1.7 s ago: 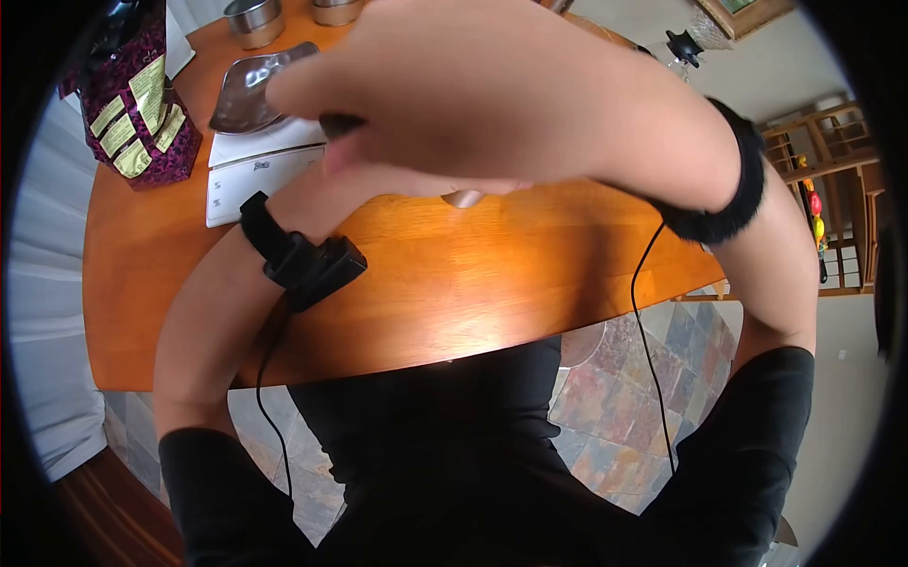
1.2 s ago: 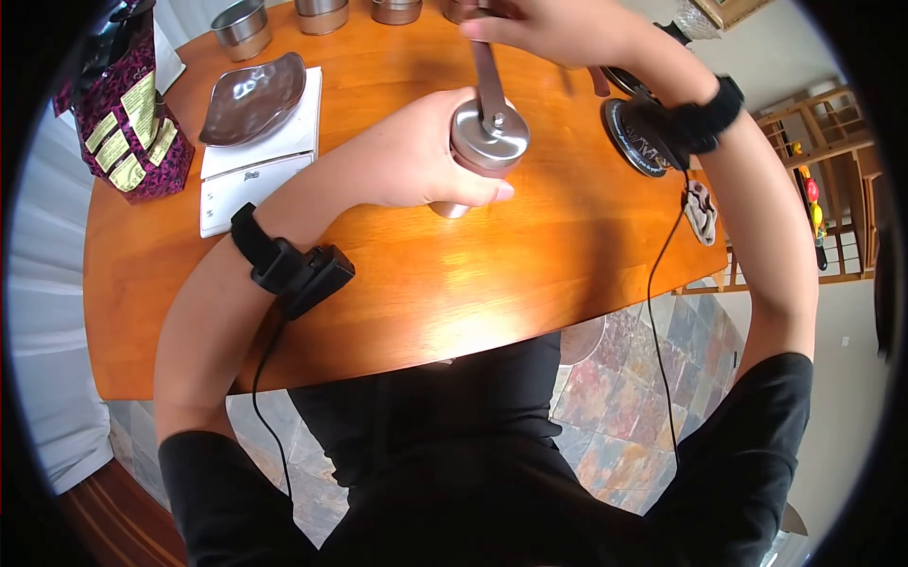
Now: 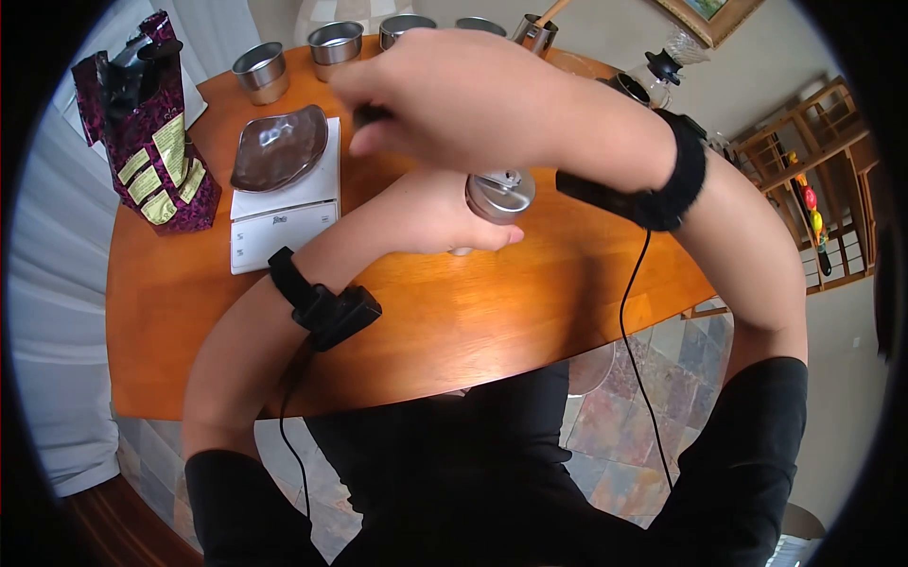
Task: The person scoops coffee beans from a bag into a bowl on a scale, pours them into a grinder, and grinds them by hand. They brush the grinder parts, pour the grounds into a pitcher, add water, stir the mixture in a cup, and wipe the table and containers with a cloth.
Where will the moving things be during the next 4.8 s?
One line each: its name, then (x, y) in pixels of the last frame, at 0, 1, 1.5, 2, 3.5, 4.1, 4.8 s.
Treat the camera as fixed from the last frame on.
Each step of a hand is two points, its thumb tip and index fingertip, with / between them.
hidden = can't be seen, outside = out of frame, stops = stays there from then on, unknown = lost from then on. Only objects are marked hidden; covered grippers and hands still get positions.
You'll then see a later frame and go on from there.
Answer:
steel hand coffee grinder with brown grip and crank: (494, 203) (502, 213) (494, 211) (482, 189) (484, 209) (485, 254) (485, 210)
left hand: (502, 237)/(496, 199) (517, 259)/(522, 214) (507, 257)/(516, 214) (510, 227)/(504, 185) (491, 253)/(507, 196) (468, 246)/(469, 200) (497, 255)/(510, 199)
right hand: (369, 136)/(377, 109) (464, 88)/(469, 68) (453, 92)/(461, 77) (601, 262)/(620, 239) (618, 272)/(629, 244) (354, 224)/(362, 195) (617, 265)/(636, 244)

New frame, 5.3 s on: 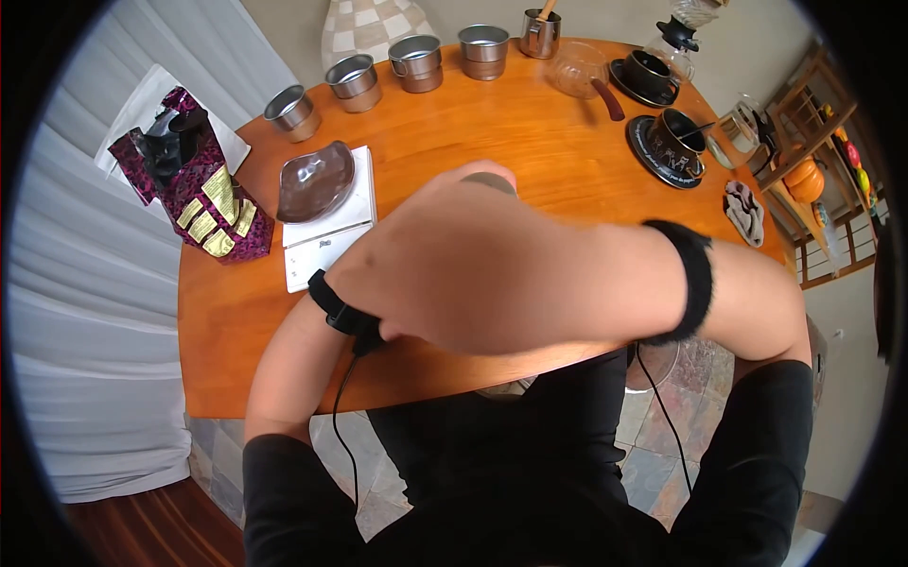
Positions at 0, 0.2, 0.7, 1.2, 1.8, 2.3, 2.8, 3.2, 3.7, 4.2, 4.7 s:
steel hand coffee grinder with brown grip and crank: (485, 187) (484, 260) (489, 219) (482, 221) (489, 225) (487, 231) (486, 221) (484, 224) (502, 231) (487, 208) (467, 255)
left hand: (498, 249)/(499, 207) (492, 262)/(496, 217) (503, 259)/(519, 203) (506, 259)/(514, 207) (507, 268)/(520, 218) (502, 276)/(522, 219) (502, 260)/(515, 209) (500, 268)/(515, 220) (515, 282)/(532, 222) (509, 253)/(520, 194) (499, 251)/(497, 218)
right hand: (412, 309)/(404, 283) (365, 232)/(366, 215) (562, 137)/(569, 122) (522, 358)/(525, 325) (382, 176)/(377, 158) (611, 201)/(618, 180) (499, 351)/(496, 330) (372, 181)/(373, 161) (614, 191)/(625, 167) (570, 345)/(579, 314) (361, 228)/(359, 202)

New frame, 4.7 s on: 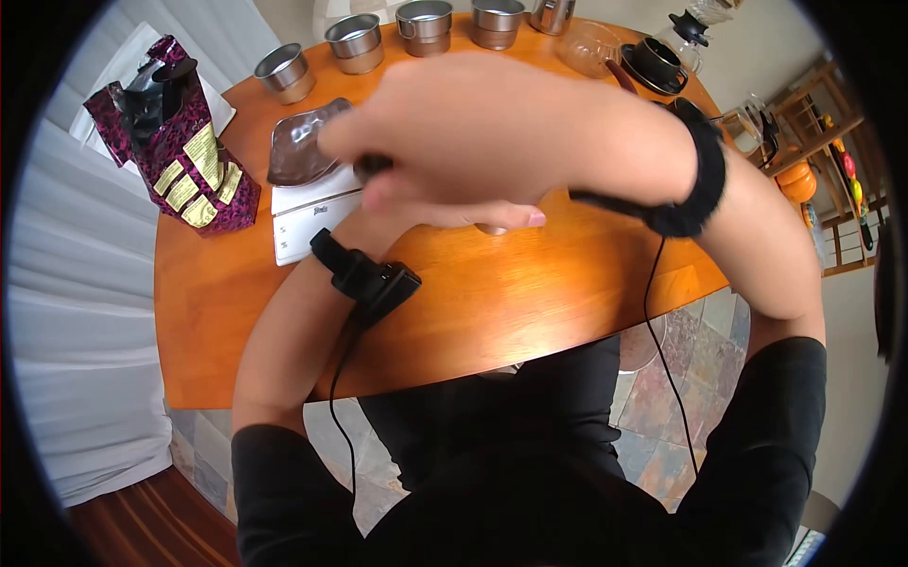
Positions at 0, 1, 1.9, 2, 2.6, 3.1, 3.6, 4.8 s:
steel hand coffee grinder with brown grip and crank: (494, 224) (504, 177) (508, 185) (508, 185) (528, 167) (508, 191) (510, 191) (512, 160)
left hand: (519, 223)/(516, 188) (529, 229)/(537, 175) (522, 240)/(535, 180) (523, 239)/(537, 176) (525, 240)/(525, 179) (522, 241)/(534, 180) (521, 255)/(539, 189) (470, 192)/(491, 116)
right hand: (383, 186)/(382, 156) (586, 337)/(598, 295) (585, 107)/(606, 95) (621, 152)/(644, 132) (416, 275)/(419, 252) (540, 77)/(560, 60) (622, 161)/(650, 150) (495, 211)/(493, 145)

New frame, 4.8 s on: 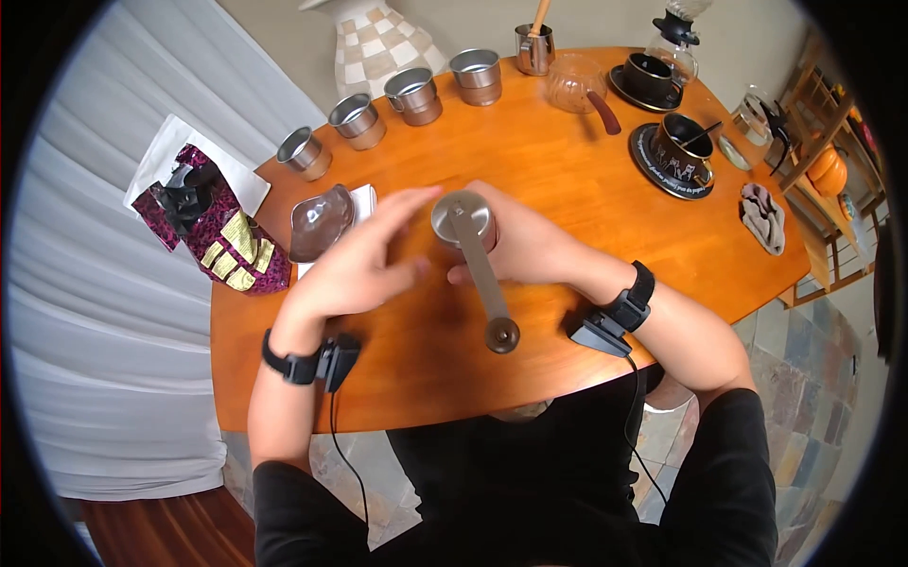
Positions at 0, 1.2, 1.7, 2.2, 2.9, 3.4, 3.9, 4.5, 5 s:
steel hand coffee grinder with brown grip and crank: (467, 230) (473, 254) (485, 244) (497, 233) (489, 263) (497, 247) (498, 252) (500, 279) (503, 233)
left hand: (426, 266)/(439, 194) (476, 125)/(431, 152) (605, 307)/(587, 288) (391, 241)/(380, 247) (578, 145)/(585, 171) (540, 378)/(572, 360) (408, 135)/(417, 123) (531, 208)/(526, 170) (559, 383)/(553, 325)
right hand: (453, 279)/(451, 218) (473, 299)/(458, 248) (477, 287)/(463, 239) (490, 282)/(476, 237) (491, 311)/(469, 273) (488, 292)/(469, 253) (494, 304)/(472, 259) (495, 311)/(478, 279) (490, 282)/(477, 251)

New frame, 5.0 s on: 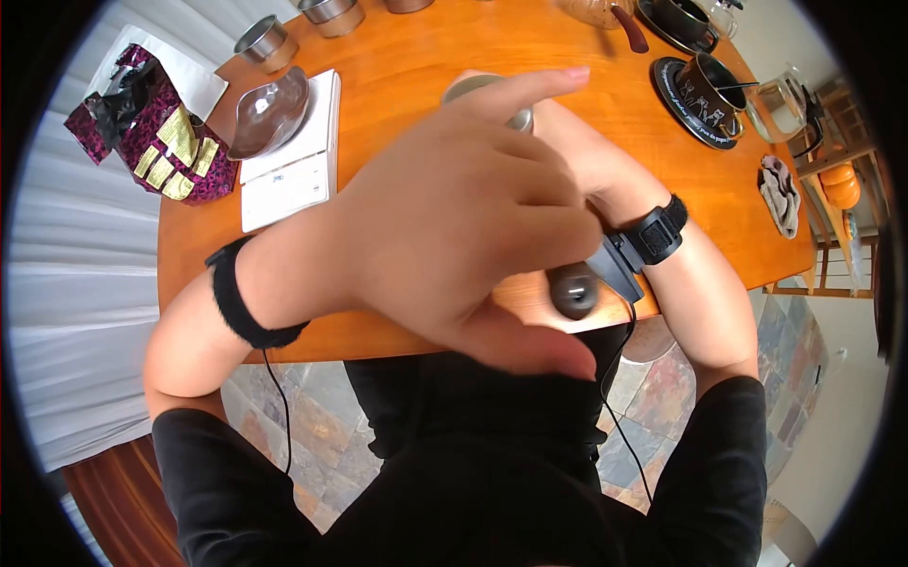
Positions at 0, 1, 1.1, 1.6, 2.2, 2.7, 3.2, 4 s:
steel hand coffee grinder with brown grip and crank: (499, 113) (492, 146) (502, 157) (526, 121) (498, 114) (493, 127) (493, 162) (505, 128)
left hand: (559, 334)/(564, 250) (485, 17)/outside (532, 53)/outside (553, 130)/(592, 53) (570, 326)/(553, 260) (337, 61)/(368, 25) (545, 75)/(530, 23) (374, 167)/(448, 145)
right hand: (471, 183)/(457, 141) (475, 203)/(456, 145) (480, 210)/(459, 154) (483, 216)/(474, 189) (468, 157)/(450, 113) (474, 180)/(468, 135) (478, 216)/(459, 170) (480, 181)/(462, 138)

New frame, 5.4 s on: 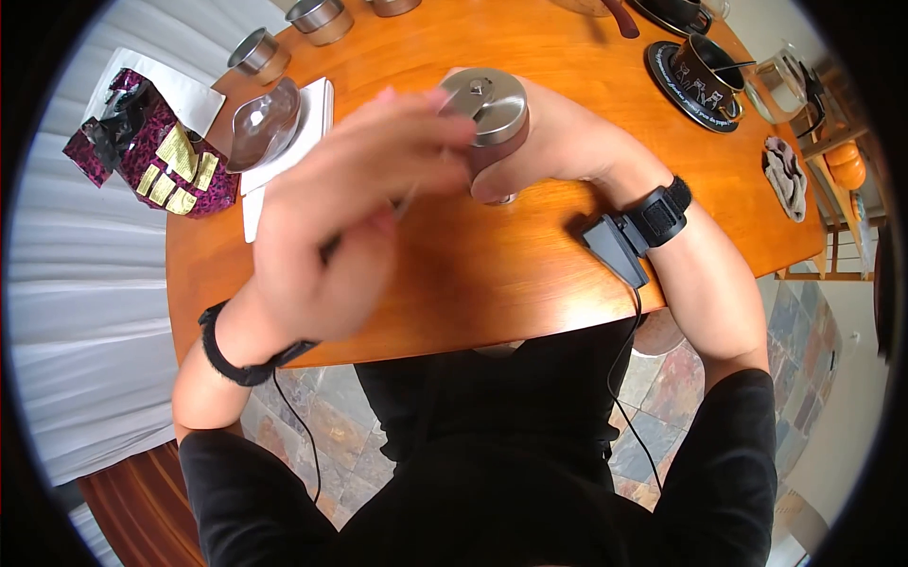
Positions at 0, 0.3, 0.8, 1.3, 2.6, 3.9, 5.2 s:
steel hand coffee grinder with brown grip and crank: (488, 130) (477, 147) (511, 97) (491, 105) (532, 58) (478, 158) (487, 131)
left hand: (380, 199)/(444, 171) (352, 29)/outside (538, 95)/(539, 21) (582, 310)/(599, 226) (556, 113)/(544, 33) (390, 8)/outside (322, 147)/(383, 100)
right hand: (476, 190)/(448, 145) (477, 207)/(446, 153) (484, 217)/(475, 180) (480, 199)/(463, 168) (485, 219)/(456, 177) (486, 225)/(447, 171) (475, 193)/(451, 148)

